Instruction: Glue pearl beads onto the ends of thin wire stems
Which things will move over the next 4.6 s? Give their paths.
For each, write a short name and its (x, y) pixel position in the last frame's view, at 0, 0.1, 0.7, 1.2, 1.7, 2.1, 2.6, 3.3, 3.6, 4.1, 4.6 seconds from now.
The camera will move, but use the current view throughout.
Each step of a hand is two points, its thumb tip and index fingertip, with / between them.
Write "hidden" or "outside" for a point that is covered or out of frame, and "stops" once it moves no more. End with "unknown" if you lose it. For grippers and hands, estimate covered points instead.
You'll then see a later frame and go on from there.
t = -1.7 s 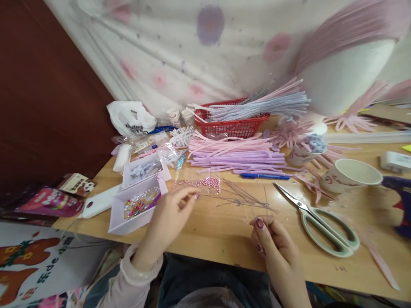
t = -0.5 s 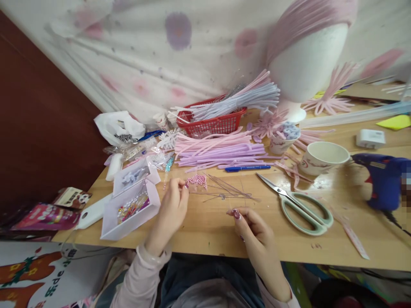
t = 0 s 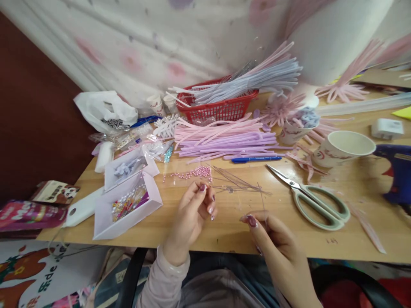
thin wire stem: (250, 217) (251, 222) (239, 227) (234, 226) (234, 226) (234, 226) (236, 227) (240, 228) stops
pink pearl bead: (205, 186) (206, 186) (201, 186) (203, 191) (205, 192) (207, 192) (209, 192) stops
left hand: (211, 186)/(207, 191) (211, 188)/(205, 189) (202, 186)/(199, 187) (205, 191)/(201, 192) (207, 192)/(204, 194) (210, 192)/(205, 193) (211, 193)/(208, 191) (212, 194)/(207, 192) stops
right hand: (250, 219)/(241, 225) (249, 223)/(241, 232) (241, 233)/(235, 241) (237, 233)/(232, 244) (237, 232)/(234, 245) (237, 233)/(235, 246) (239, 234)/(236, 247) (243, 234)/(240, 244) stops

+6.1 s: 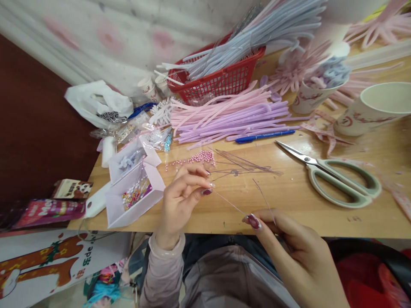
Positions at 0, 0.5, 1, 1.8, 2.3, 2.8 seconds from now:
thin wire stem: (246, 216) (245, 216) (247, 215) (298, 177) (278, 179) (269, 181)
left hand: (209, 186)/(211, 187) (212, 189)/(213, 187) (190, 174)/(198, 173) (168, 188)/(171, 200) (217, 192)/(227, 199) (221, 185)/(223, 178)
right hand: (251, 222)/(248, 232) (249, 222)/(245, 231) (250, 220)/(246, 228) (301, 178)/(288, 180) (291, 179)/(280, 181) (279, 185)/(266, 188)

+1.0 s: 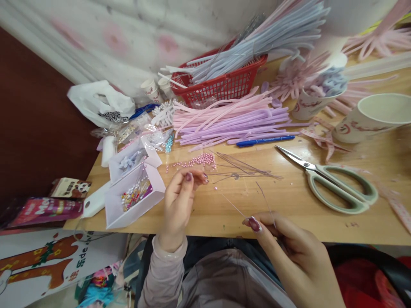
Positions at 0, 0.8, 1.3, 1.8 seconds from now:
thin wire stem: (247, 218) (298, 182) (278, 183) (270, 185)
left hand: (193, 176)/(200, 176) (170, 189)/(173, 201) (219, 195)/(228, 201) (223, 188)/(225, 180)
right hand: (251, 223)/(246, 231) (301, 182)/(288, 184) (291, 184)/(280, 185) (280, 189)/(266, 192)

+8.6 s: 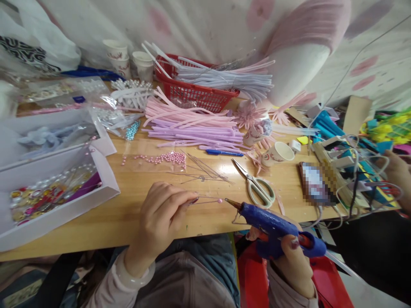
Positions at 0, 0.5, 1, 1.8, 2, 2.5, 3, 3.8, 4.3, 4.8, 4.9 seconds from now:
thin wire stem: (200, 199) (198, 196) (204, 193) (204, 207) (214, 196) (214, 193) (216, 182) (221, 183) (221, 186) (214, 223) (218, 224)
pink pearl bead: (220, 201) (217, 197) (209, 208) (196, 224) (202, 213) (216, 188) (228, 167) (233, 168) (232, 167) (223, 174) (226, 176)
blue hot glue gun: hidden hidden (283, 236) (303, 171) stops
left hand: (188, 198)/(197, 198) (189, 196)/(197, 196) (201, 194)/(201, 198) (205, 209)/(197, 202) (216, 202)/(207, 198) (216, 196)/(217, 173) (215, 202)/(216, 174) (209, 207)/(219, 176) (184, 191)/(195, 176) (129, 157)/(138, 164) (129, 158)/(138, 165)

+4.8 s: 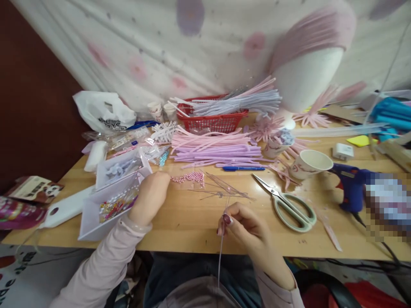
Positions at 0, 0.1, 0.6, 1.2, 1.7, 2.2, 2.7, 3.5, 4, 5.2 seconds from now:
thin wire stem: (222, 235) (226, 236) (237, 240) (220, 232) (213, 227) (221, 221) (217, 217) (224, 222) (227, 228) (218, 233)
pink pearl bead: (229, 189) (233, 190) (241, 194) hidden hidden (226, 189) (217, 194) (220, 195) (222, 196) hidden
pink pearl bead: hidden hidden hidden hidden hidden (197, 191) (194, 193) (190, 191) (195, 193) (200, 198)
clear bag of pink beads: (189, 179) (189, 179) (189, 179) (199, 179) stops
left hand: (161, 179)/(168, 184) (161, 179)/(167, 185) (156, 176)/(164, 173) (171, 180)/(177, 179) (173, 182)/(177, 180) (197, 194)/(185, 186) (197, 197)/(195, 189) (194, 190)/(193, 195) (198, 193)/(199, 199) (201, 198)/(201, 201)
right hand: (226, 215)/(225, 227) (229, 216)/(228, 229) (239, 221)/(237, 233) (225, 209)/(224, 221) (217, 209)/(216, 221) (223, 219)/(221, 226) (223, 225)/(221, 240) (228, 227)/(222, 229) (230, 230)/(225, 231) (226, 239)/(219, 244)

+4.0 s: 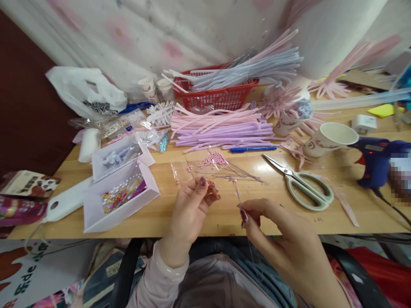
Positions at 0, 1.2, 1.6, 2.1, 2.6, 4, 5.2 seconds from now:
thin wire stem: (243, 214) (234, 219) (232, 218) (234, 220) (233, 217) (235, 214) (234, 212)
pink pearl bead: (235, 181) hidden hidden hidden hidden (229, 190) hidden
pink pearl bead: (205, 179) (212, 185) (212, 184) (216, 184) (220, 185) (225, 190) hidden
left hand: (209, 179)/(209, 185) (214, 185)/(212, 187) (215, 183)/(213, 189) (220, 184)/(216, 190) (222, 186)/(215, 191) (237, 204)/(234, 206) (227, 199)/(225, 207)
right hand: (247, 216)/(241, 217) (244, 225)/(237, 232) (243, 229)/(236, 235) (243, 227)/(237, 234) (244, 226)/(238, 231) (240, 221)/(237, 225) (253, 208)/(249, 214)

